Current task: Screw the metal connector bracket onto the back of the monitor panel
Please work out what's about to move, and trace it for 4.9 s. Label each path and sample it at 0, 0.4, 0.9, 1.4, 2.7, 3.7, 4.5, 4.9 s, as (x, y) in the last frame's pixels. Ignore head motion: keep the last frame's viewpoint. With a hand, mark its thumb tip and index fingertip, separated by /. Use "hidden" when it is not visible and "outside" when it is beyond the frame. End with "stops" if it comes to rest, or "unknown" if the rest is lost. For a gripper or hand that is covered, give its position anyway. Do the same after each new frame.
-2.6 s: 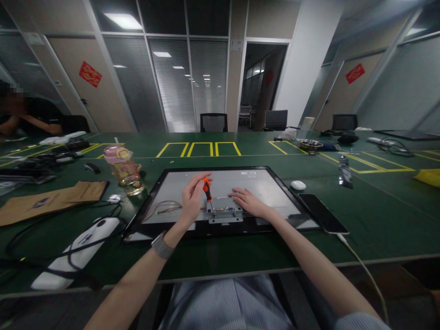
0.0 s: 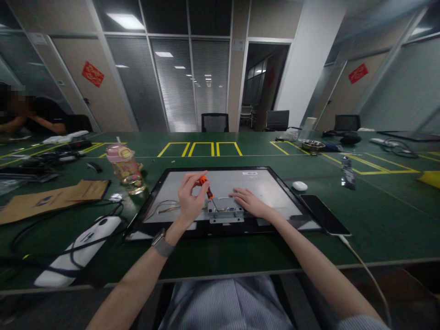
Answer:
orange and black screwdriver: (209, 193) (218, 193) (219, 194) (229, 197) (234, 197) stops
left hand: (207, 182)/(207, 173) (212, 183)/(208, 178) (217, 187)/(212, 182) (229, 191)/(231, 184) (232, 188)/(242, 180) (233, 186)/(238, 179) (232, 186)/(237, 179) (236, 192)/(240, 181)

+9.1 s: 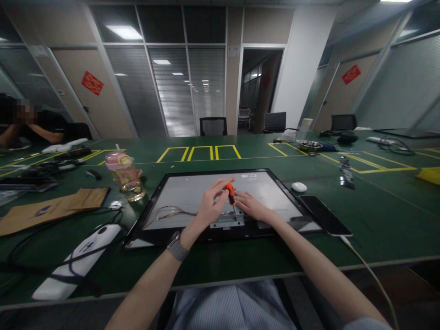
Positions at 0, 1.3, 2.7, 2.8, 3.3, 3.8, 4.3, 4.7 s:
left hand: (229, 191)/(236, 179) (234, 195)/(237, 184) (235, 201)/(237, 189) (234, 202)/(241, 188) (235, 202)/(243, 189) (232, 198)/(240, 187) (229, 188)/(234, 181) (238, 202)/(241, 190)

